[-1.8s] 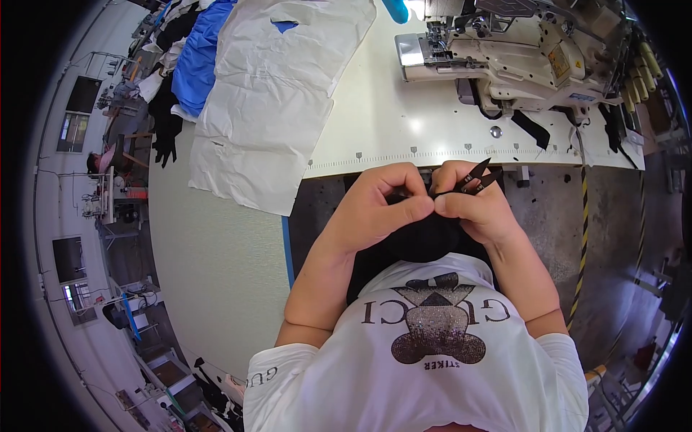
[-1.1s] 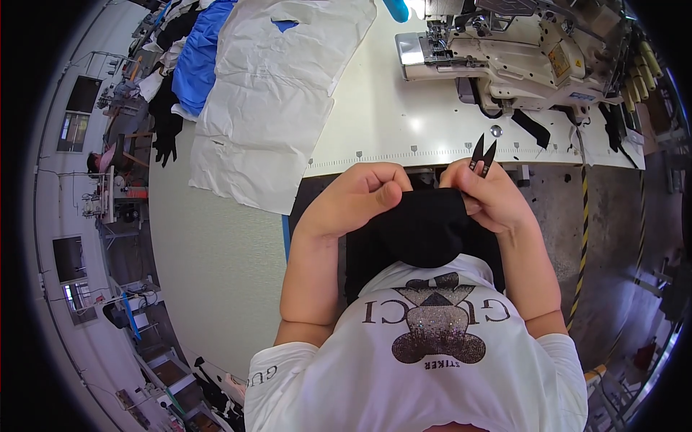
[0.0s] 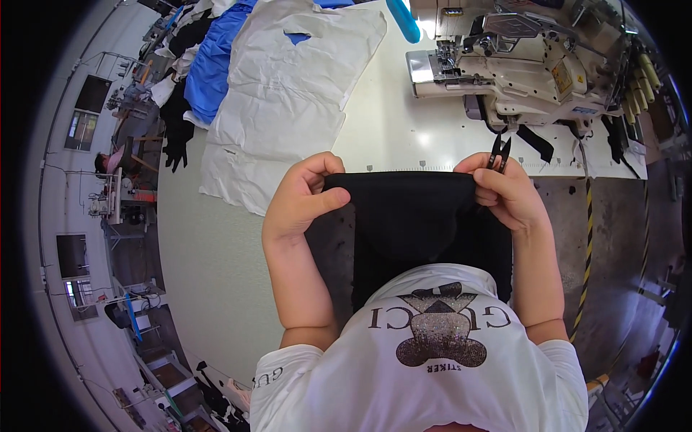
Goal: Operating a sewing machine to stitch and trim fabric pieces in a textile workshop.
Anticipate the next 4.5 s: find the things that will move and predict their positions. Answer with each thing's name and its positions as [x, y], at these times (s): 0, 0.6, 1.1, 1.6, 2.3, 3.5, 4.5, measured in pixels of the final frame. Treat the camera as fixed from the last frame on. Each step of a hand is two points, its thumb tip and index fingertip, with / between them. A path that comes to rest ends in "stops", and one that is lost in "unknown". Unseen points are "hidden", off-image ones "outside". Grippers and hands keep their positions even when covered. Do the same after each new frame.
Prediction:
black fabric cap piece: [409, 211] [427, 196] [480, 184] [432, 181] [308, 211] [404, 200] [426, 207]
black thread snips: [497, 159] [508, 158] [566, 172] [530, 186] [384, 162] [472, 162] [473, 170]
left hand: [350, 197]/[338, 184] [369, 159]/[360, 158] [419, 117]/[398, 118] [380, 98]/[366, 102] [270, 154]/[293, 144] [395, 164]/[411, 172] [411, 172]/[429, 177]
right hand: [474, 176]/[461, 171] [480, 169]/[477, 159] [552, 160]/[545, 167] [515, 162]/[501, 148] [345, 180]/[341, 176] [430, 163]/[434, 159] [453, 186]/[478, 161]

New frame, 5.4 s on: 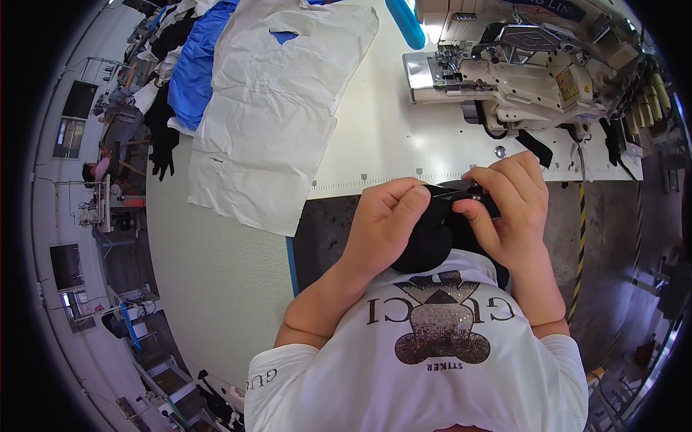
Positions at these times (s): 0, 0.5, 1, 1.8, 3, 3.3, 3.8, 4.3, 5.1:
black fabric cap piece: [428, 230] [432, 229] [429, 231] [438, 222] [419, 219] [413, 221] [411, 223] [408, 223] [278, 224]
black thread snips: [463, 193] [496, 200] [514, 150] [468, 186] [464, 176] [464, 173] [461, 173] [462, 176] [378, 151]
left hand: [420, 191]/[433, 207] [428, 191]/[436, 210] [433, 188]/[435, 203] [427, 179]/[437, 198] [412, 192]/[381, 193] [403, 183]/[376, 188] [400, 184]/[371, 189] [396, 188]/[371, 188] [220, 189]/[213, 205]
right hand: [454, 205]/[477, 177] [458, 205]/[464, 183] [495, 152]/[488, 156] [455, 190]/[474, 185] [453, 186]/[442, 193] [449, 180]/[444, 197] [446, 183]/[443, 200] [446, 185]/[443, 204] [359, 187]/[348, 167]

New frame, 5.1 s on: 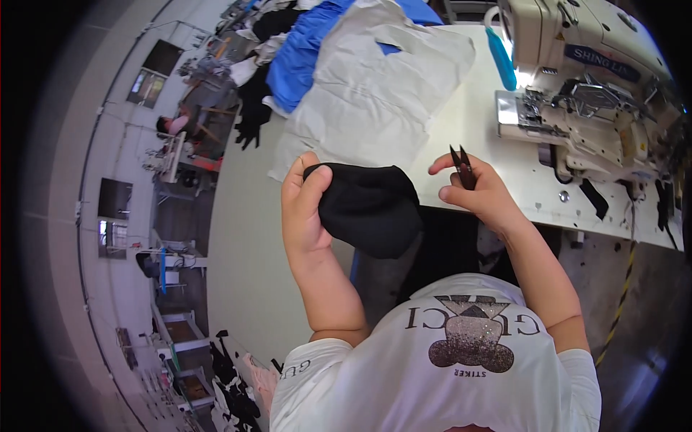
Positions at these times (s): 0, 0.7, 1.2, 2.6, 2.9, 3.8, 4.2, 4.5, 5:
black fabric cap piece: [369, 208] [358, 255] [386, 278] [405, 266] [401, 262] [408, 249] [447, 260] [460, 260] [463, 259]
black thread snips: [464, 170] [436, 201] [476, 224] [512, 226] [508, 221] [499, 202] [502, 211] [511, 217] [510, 213]
left hand: [325, 165]/[315, 177] [255, 202]/[272, 186] [244, 209]/[262, 208] [263, 192]/[278, 187] [264, 192]/[279, 195] [322, 202]/[306, 215] [427, 218]/[392, 222] [453, 221]/[429, 218] [469, 227]/[464, 218]
right hand: [441, 197]/[436, 178] [419, 234]/[407, 229] [459, 248]/[445, 245] [488, 261]/[469, 232] [485, 249]/[461, 228] [476, 221]/[466, 211] [482, 225]/[469, 221] [483, 225]/[482, 229] [479, 231]/[489, 231]

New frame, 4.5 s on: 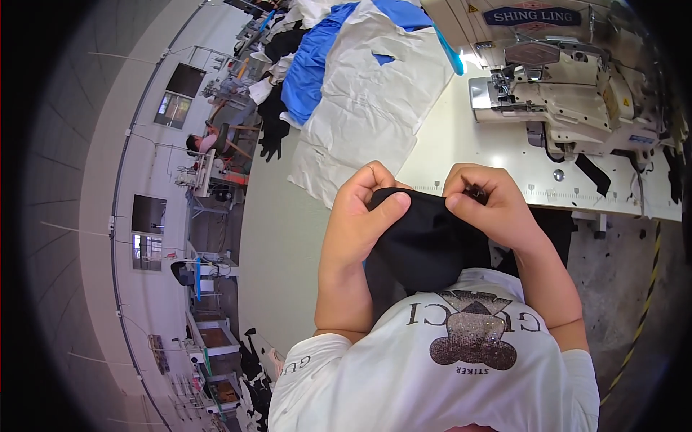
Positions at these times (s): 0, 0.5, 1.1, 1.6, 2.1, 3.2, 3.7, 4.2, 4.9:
black fabric cap piece: [424, 235] [435, 237] [439, 237] [442, 236] [439, 233] [445, 233] [445, 233] [445, 223] [440, 212]
black thread snips: [476, 193] [479, 190] [473, 183] [476, 182] [465, 186] [485, 189] [487, 193] [483, 217] [484, 220]
left hand: [409, 198]/[391, 198] [437, 207]/[435, 199] [444, 201]/[443, 203] [445, 204]/[443, 201] [436, 199]/[437, 200] [453, 208]/[447, 208] [448, 210]/[450, 207] [448, 220]/[447, 210] [433, 212]/[408, 223]
right hand: [447, 202]/[448, 206] [449, 210]/[460, 210] [449, 206]/[461, 214] [449, 205]/[456, 211] [441, 207]/[454, 214] [449, 218]/[471, 212] [448, 221]/[469, 217] [450, 228]/[464, 212] [455, 221]/[468, 212]

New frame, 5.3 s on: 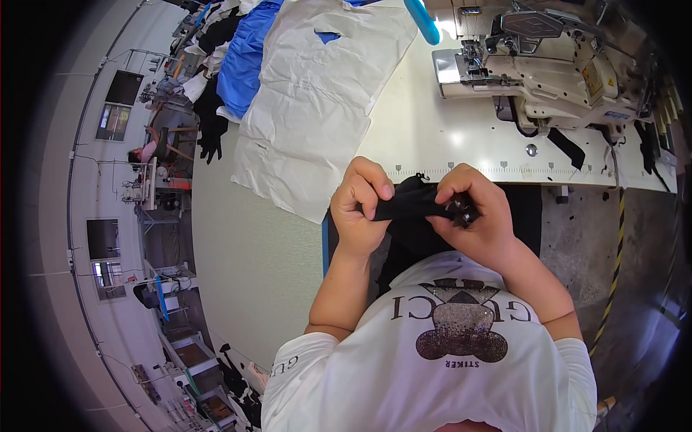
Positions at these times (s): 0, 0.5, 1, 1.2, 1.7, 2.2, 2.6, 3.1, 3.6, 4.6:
black fabric cap piece: [412, 204] [410, 210] [350, 208] [325, 211] [320, 196] [322, 191] [336, 187] [426, 157] [411, 161] [403, 182]
black thread snips: [461, 212] [454, 261] [467, 219] [435, 198] [417, 223] [394, 231] [451, 223] [462, 200] [485, 201] [468, 191]
left hand: [403, 196]/[370, 214] [370, 180]/[348, 208] [278, 188]/[275, 216] [281, 184]/[279, 204] [261, 175]/[264, 150] [283, 167]/[291, 141] [281, 161]/[288, 138] [380, 175]/[363, 128] [323, 161]/[325, 139] [374, 169]/[392, 151]
right hand: [434, 217]/[446, 201] [454, 230]/[454, 220] [452, 185]/[458, 182] [410, 191]/[395, 184] [403, 220]/[386, 209] [397, 229]/[394, 204] [435, 204]/[447, 197] [450, 177]/[459, 168] [475, 180]/[485, 165] [447, 210]/[430, 199]

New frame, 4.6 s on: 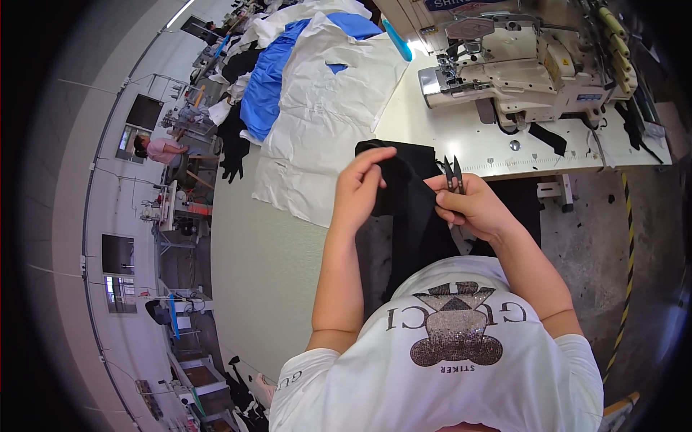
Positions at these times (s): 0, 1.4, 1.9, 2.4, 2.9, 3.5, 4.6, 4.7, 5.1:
black fabric cap piece: [402, 184] [366, 146] stops
black thread snips: [454, 178] [516, 142] [498, 120] [487, 125] [485, 121] [486, 121] [494, 108] stops
small black fabric strip: [547, 137] [484, 148] [462, 117] [457, 113] [454, 108] [455, 104] [475, 98] [479, 97] [495, 98]
left hand: [375, 169]/[390, 154] [464, 124]/[473, 123] [442, 98]/[434, 88] [453, 103]/[447, 93] [449, 101]/[443, 93] [449, 107]/[442, 93] [450, 63]/[448, 82] [458, 59]/[458, 73] [463, 62]/[464, 74]
right hand: [437, 196]/[422, 189] [492, 147]/[499, 137] [474, 122]/[464, 109] [464, 120]/[462, 102] [461, 115]/[455, 108] [463, 117]/[456, 111] [473, 107]/[469, 100] [474, 106]/[470, 99] [480, 106]/[477, 100]

